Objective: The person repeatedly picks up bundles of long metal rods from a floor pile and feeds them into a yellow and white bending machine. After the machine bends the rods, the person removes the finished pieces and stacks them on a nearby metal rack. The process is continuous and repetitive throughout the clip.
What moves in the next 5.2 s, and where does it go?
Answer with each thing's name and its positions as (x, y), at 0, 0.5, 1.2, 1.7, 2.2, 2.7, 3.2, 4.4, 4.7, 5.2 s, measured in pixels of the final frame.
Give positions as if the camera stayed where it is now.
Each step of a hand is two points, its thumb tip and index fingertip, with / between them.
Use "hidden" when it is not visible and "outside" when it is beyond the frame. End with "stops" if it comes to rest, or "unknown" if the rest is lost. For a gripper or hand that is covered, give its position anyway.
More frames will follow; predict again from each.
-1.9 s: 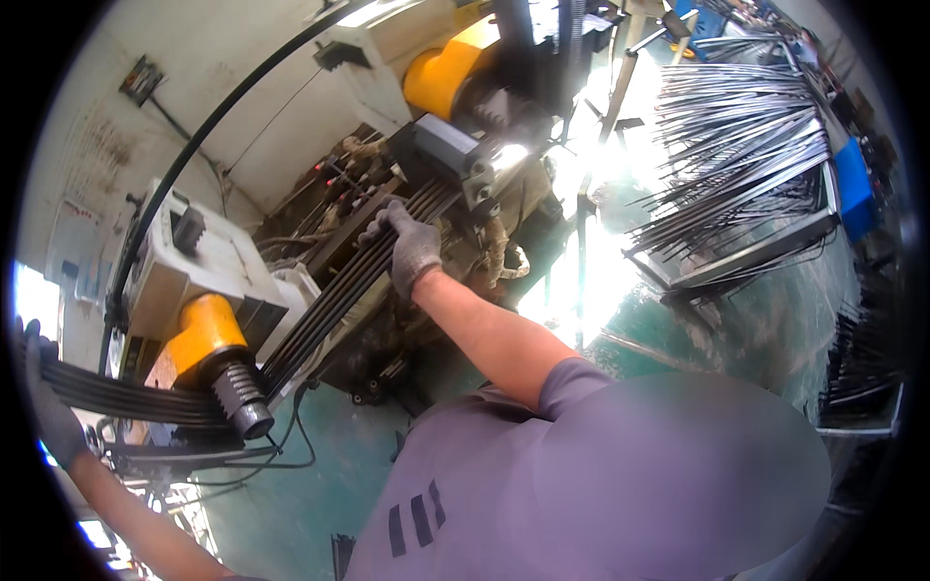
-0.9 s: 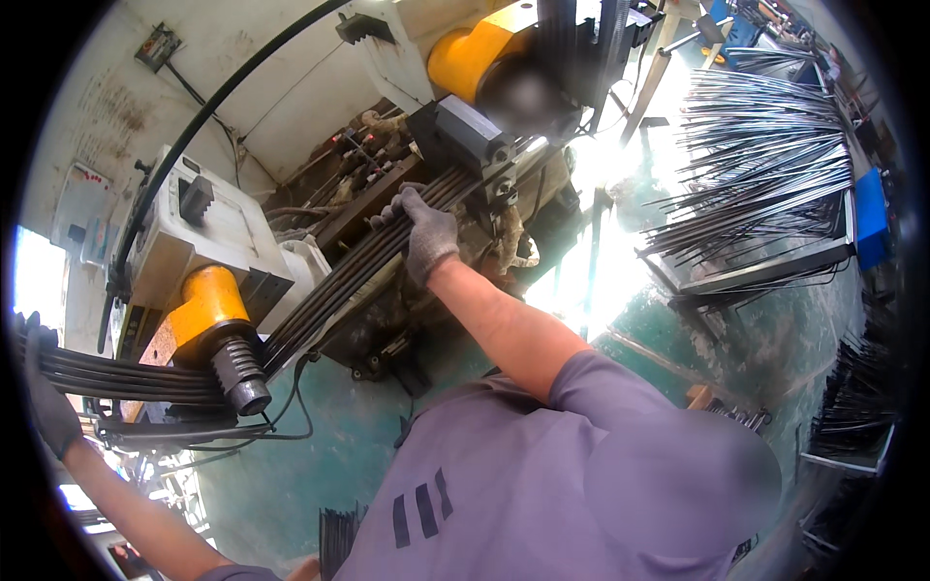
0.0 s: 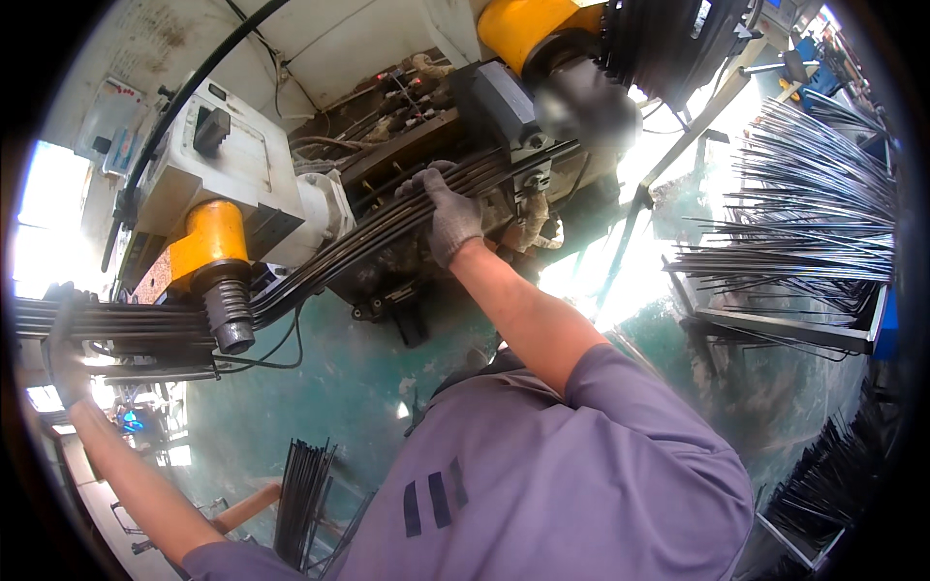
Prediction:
bundle of black metal rods: (407, 212) (406, 208) (663, 364) (811, 395) (843, 322) (863, 312) (873, 279) hidden hidden hidden
stack of bent metal rods: (814, 203) (814, 203) (814, 203) (814, 203) (814, 203) (885, 279) (878, 247) (882, 189) (880, 181) hidden
left hand: (68, 317)/(67, 286) (66, 287)/(70, 272) (232, 385)/(241, 380) (603, 380)/(608, 382) (843, 307)/(845, 293) (868, 270)/(881, 249) (881, 248)/(888, 240) unknown
right hand: (429, 172)/(433, 168) (427, 162)/(428, 158) (679, 330)/(671, 326) (841, 366)/(836, 366) (845, 314)/(844, 317) (859, 303)/(870, 293) (868, 264)/(876, 255) (872, 195)/(882, 192) (869, 192)/(881, 196) (809, 296)/(804, 285)

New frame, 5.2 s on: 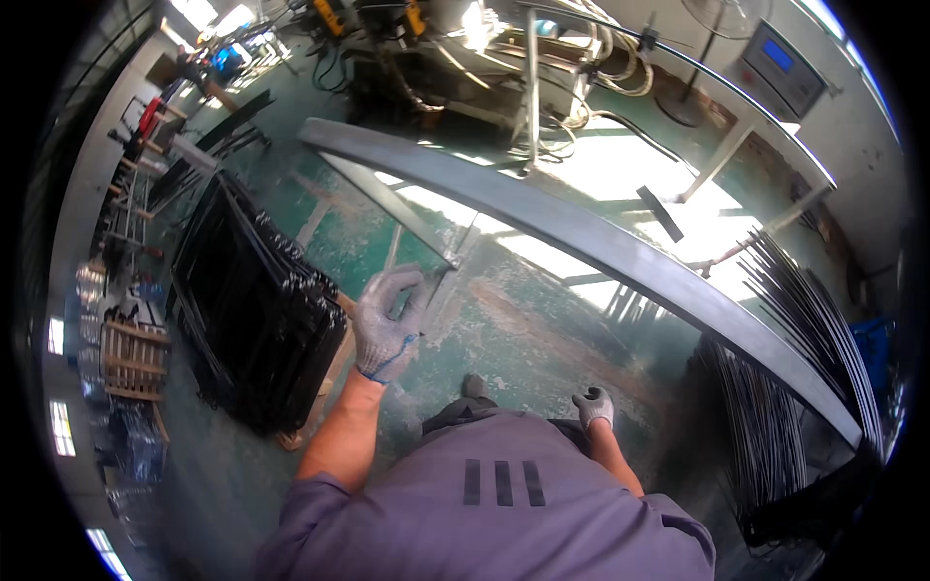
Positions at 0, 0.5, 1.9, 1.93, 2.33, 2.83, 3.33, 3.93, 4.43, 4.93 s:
left hand: (422, 293)/(420, 283) (335, 274)/(337, 274) (241, 157)/(245, 160) (241, 160)/(245, 162) (247, 174)/(251, 180) (257, 161)/(260, 164) (258, 151)/(265, 153) (236, 155)/(239, 153) (232, 170)/(234, 170) (236, 158)/(239, 156)
right hand: (575, 397)/(590, 391) (543, 325)/(558, 317) (301, 121)/(310, 119) (295, 121)/(303, 120) (269, 139)/(271, 139) (268, 140)/(270, 141) (244, 157)/(252, 157) (263, 134)/(272, 131) (246, 164)/(252, 167) (240, 151)/(245, 154)

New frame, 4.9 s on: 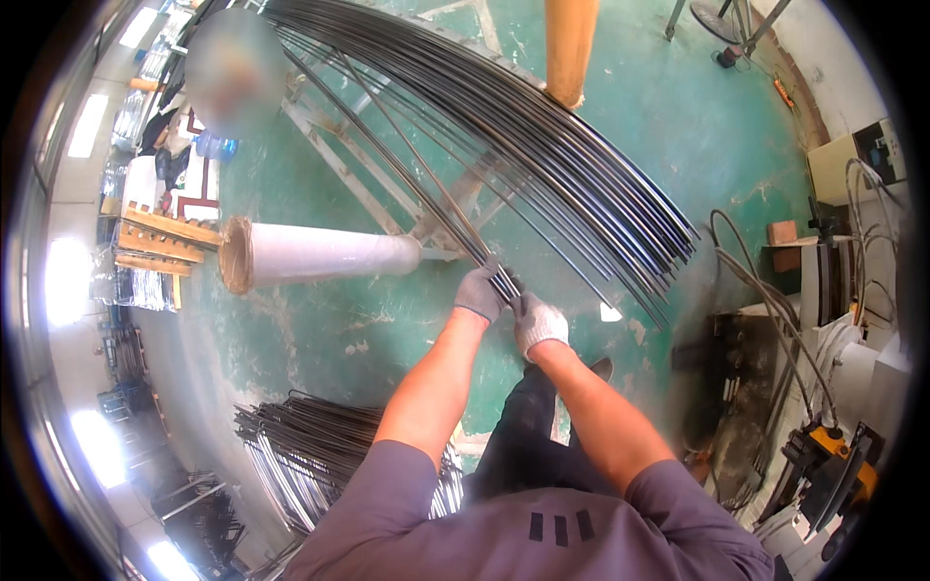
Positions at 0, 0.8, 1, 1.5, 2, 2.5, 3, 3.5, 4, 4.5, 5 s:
bundle of black metal rods: (443, 225) (492, 281) (560, 344) (634, 499) (622, 526) outside hidden hidden hidden hidden (803, 563)
left hand: (493, 259)/(502, 266) (571, 344)/(573, 334) (557, 351)/(572, 345) (531, 325)/(534, 330) (584, 362)/(584, 370) (857, 445)/(860, 432) unknown
right hand: (515, 303)/(521, 308) (497, 290)/(512, 282) (609, 392)/(620, 381) (631, 537)/(630, 536) (624, 540)/(627, 538) outside outside outside (764, 578)/(763, 575) (761, 566)/(762, 561) (781, 545)/(777, 540)

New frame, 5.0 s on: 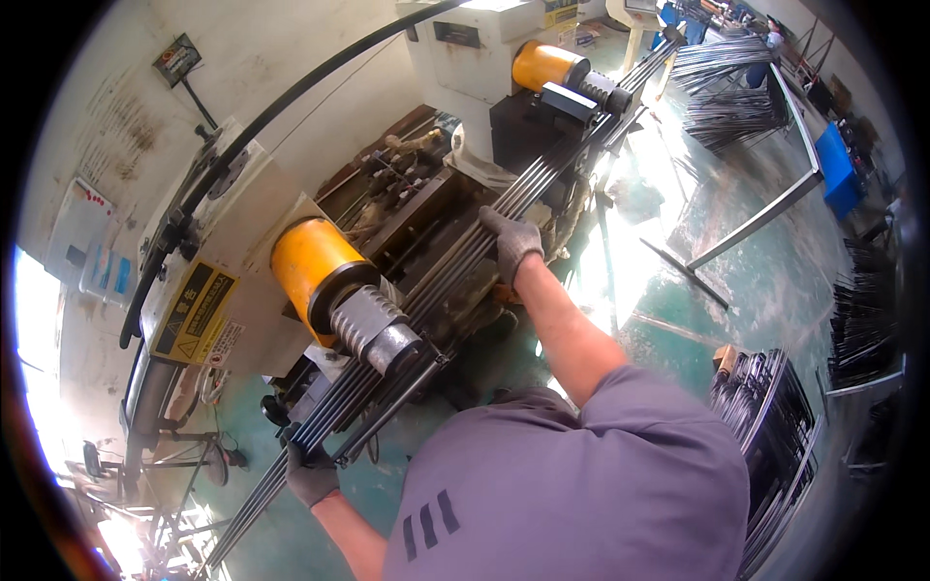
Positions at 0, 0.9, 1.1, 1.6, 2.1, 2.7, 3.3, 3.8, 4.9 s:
bundle of black metal rods: (465, 254) (467, 249) (470, 251) (427, 322) (404, 328) (302, 442) (276, 472) (436, 313) (497, 268)
left hand: (285, 446)/(286, 430) (277, 450)/(281, 435) (265, 460)/(268, 446) (293, 443)/(292, 434) (299, 438)/(305, 422) (242, 541)/(240, 528) (216, 553)/(220, 543) (261, 556)/(248, 551) (420, 421)/(418, 420)
right hand: (487, 209)/(490, 213) (500, 203)/(500, 207) (530, 174)/(527, 180) (537, 159)/(529, 166) (541, 157)/(529, 162) (548, 210)/(543, 209) (605, 374)/(606, 369) (567, 360)/(571, 364) (616, 361)/(620, 365)

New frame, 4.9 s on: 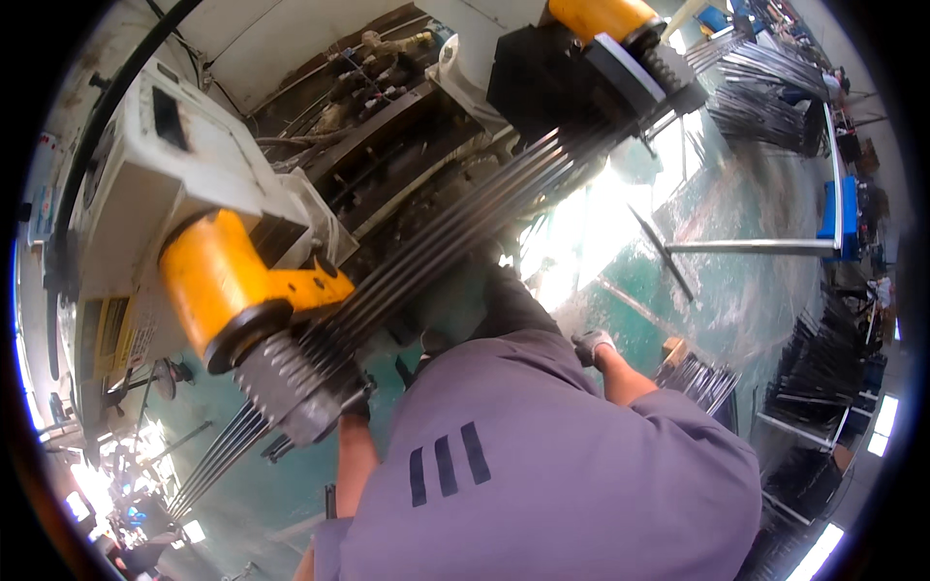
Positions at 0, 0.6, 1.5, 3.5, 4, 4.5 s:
bundle of black metal rods: (458, 232) (458, 232) (429, 182) (445, 144) (432, 164) (437, 166)
left hand: (355, 370)/(354, 367) (425, 340)/(426, 339) (240, 435)/(234, 425) unknown
right hand: (569, 344)/(572, 348) (564, 253)/(566, 259) (527, 103)/(504, 99) (492, 99)/(476, 104) stops

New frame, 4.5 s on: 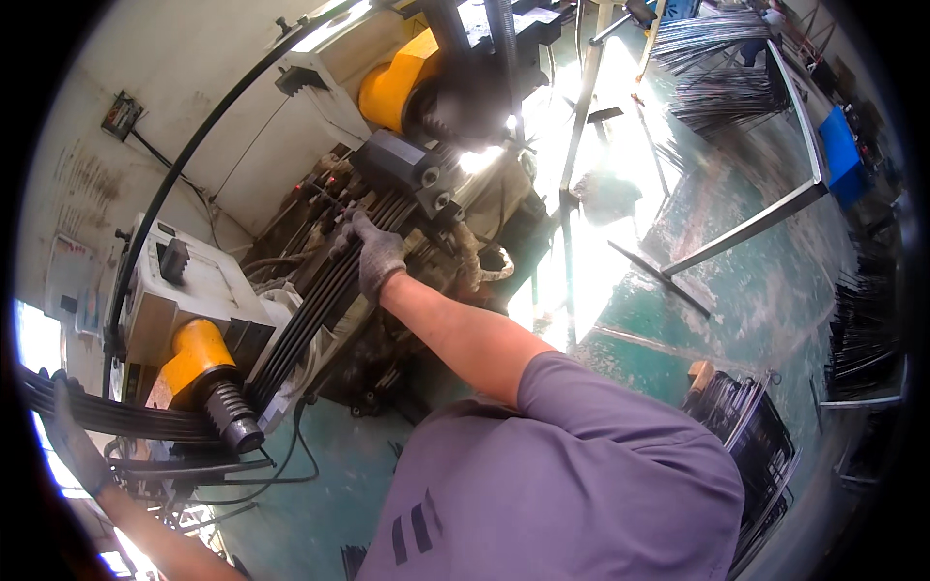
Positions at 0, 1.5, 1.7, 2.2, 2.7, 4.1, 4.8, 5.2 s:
bundle of black metal rods: (343, 269) (365, 265) (368, 263) (548, 272) (789, 263) (800, 150) hidden hidden
left hand: (58, 398)/(53, 372) (84, 436)/(85, 424) (85, 448)/(83, 433) (117, 469)/(114, 457) (501, 393)/(509, 384) (566, 450)/(557, 445) (541, 551)/(539, 548) outside
right hand: (359, 212)/(350, 216) (361, 239)/(358, 239) (360, 240)/(358, 240) (508, 262)/(502, 262) (774, 228)/(767, 240) (715, 237)/(714, 242) (426, 520)/(412, 514) (371, 550)/(354, 545)

